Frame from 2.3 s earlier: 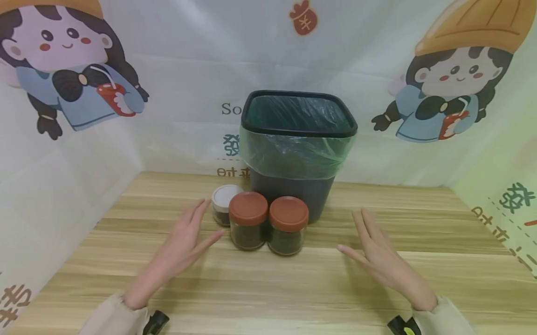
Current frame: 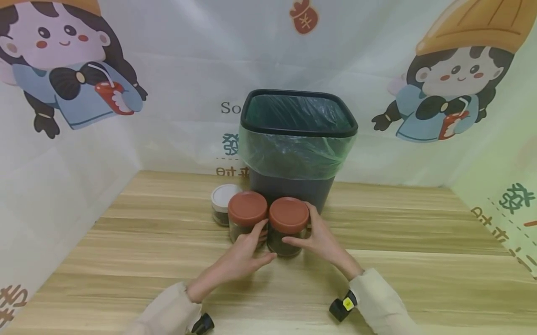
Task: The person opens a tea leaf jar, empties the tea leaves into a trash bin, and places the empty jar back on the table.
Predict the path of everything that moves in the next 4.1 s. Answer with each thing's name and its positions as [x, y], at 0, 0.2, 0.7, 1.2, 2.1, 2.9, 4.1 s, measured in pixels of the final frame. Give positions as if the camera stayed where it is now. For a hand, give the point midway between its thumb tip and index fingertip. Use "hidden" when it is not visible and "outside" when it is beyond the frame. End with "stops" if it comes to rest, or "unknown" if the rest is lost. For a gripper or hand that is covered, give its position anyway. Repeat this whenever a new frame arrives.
clear glass tea jar: [286, 238] [288, 242] [289, 252] [289, 260] stops
red-brown jar lid: [289, 213] [290, 216] [292, 226] [291, 234] stops
left hand: [265, 230] [267, 231] [273, 234] [276, 240] [282, 241] stops
right hand: [284, 217] [285, 220] [286, 227] [287, 234] [277, 231] stops

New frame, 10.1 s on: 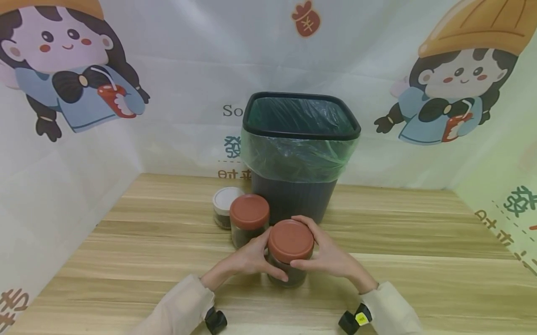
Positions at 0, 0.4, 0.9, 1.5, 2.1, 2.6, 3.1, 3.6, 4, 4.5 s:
red-brown jar lid: [291, 239] [291, 239] [290, 239] [291, 239] [294, 236] [311, 229] [337, 228] [339, 235] stops
right hand: [284, 234] [286, 230] [281, 235] [283, 233] [287, 229] [303, 223] [326, 221] [331, 228] [328, 233] [326, 233]

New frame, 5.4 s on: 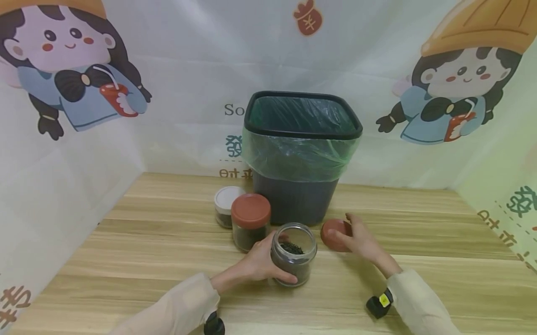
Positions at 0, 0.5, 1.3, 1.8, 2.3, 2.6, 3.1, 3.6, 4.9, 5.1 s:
clear glass tea jar: [293, 256] [290, 244] [232, 174] [216, 134] [219, 101] [229, 88] [241, 80] [249, 75] [261, 69] [263, 69]
left hand: [285, 249] [282, 237] [229, 169] [217, 132] [217, 101] [225, 94] [237, 84] [247, 82] [255, 72] [256, 72]
right hand: [328, 217] [334, 210] [349, 148] [343, 125] [336, 120] [336, 123] [334, 129] stops

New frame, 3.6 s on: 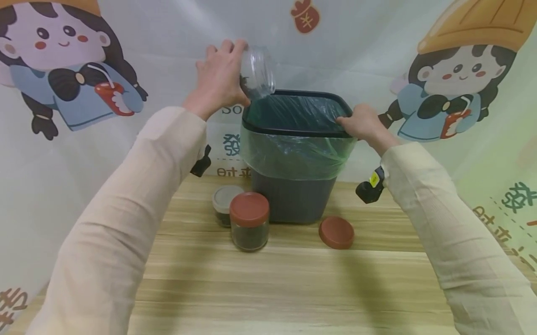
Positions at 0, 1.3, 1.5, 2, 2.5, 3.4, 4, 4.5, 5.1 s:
clear glass tea jar: [247, 73] [258, 67] [260, 67] [264, 66] [265, 65] [267, 64] [274, 66] [281, 71] [283, 90]
left hand: [245, 80] [252, 70] [253, 70] [259, 66] [262, 64] [268, 61] [275, 69] [281, 76] [281, 98]

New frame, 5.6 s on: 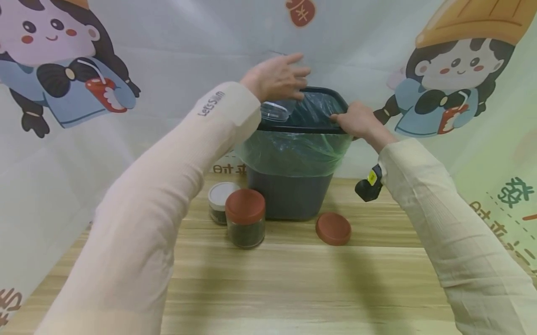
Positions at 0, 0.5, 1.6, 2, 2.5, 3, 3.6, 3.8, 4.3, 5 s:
clear glass tea jar: [276, 88] [278, 86] [276, 82] [278, 83] [276, 77] [264, 69] [241, 68] [231, 71] [206, 94] [207, 157]
left hand: [277, 98] [278, 94] [276, 93] [272, 89] [274, 82] [266, 65] [234, 75] [226, 79] [203, 100] [208, 155]

